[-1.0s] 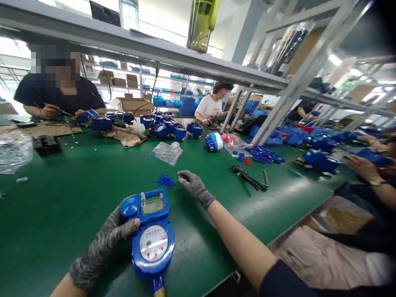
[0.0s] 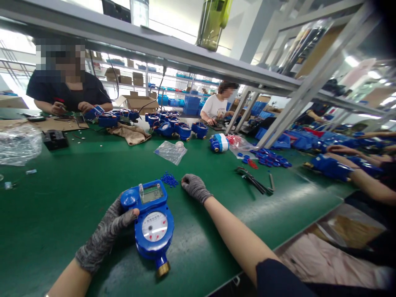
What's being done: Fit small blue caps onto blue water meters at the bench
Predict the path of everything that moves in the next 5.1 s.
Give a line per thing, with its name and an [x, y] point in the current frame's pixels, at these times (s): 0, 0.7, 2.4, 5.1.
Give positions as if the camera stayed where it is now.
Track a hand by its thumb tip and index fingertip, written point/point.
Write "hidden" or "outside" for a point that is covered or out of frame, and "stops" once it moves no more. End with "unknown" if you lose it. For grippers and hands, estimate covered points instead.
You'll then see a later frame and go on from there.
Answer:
blue water meter: [152, 219] [151, 219] [143, 219] hidden
left hand: [139, 206]/[139, 187] [140, 206]/[141, 189] [130, 212]/[127, 200] unknown
right hand: [183, 182]/[183, 183] [175, 193]/[174, 192] [189, 184]/[188, 178] [191, 185]/[187, 179]

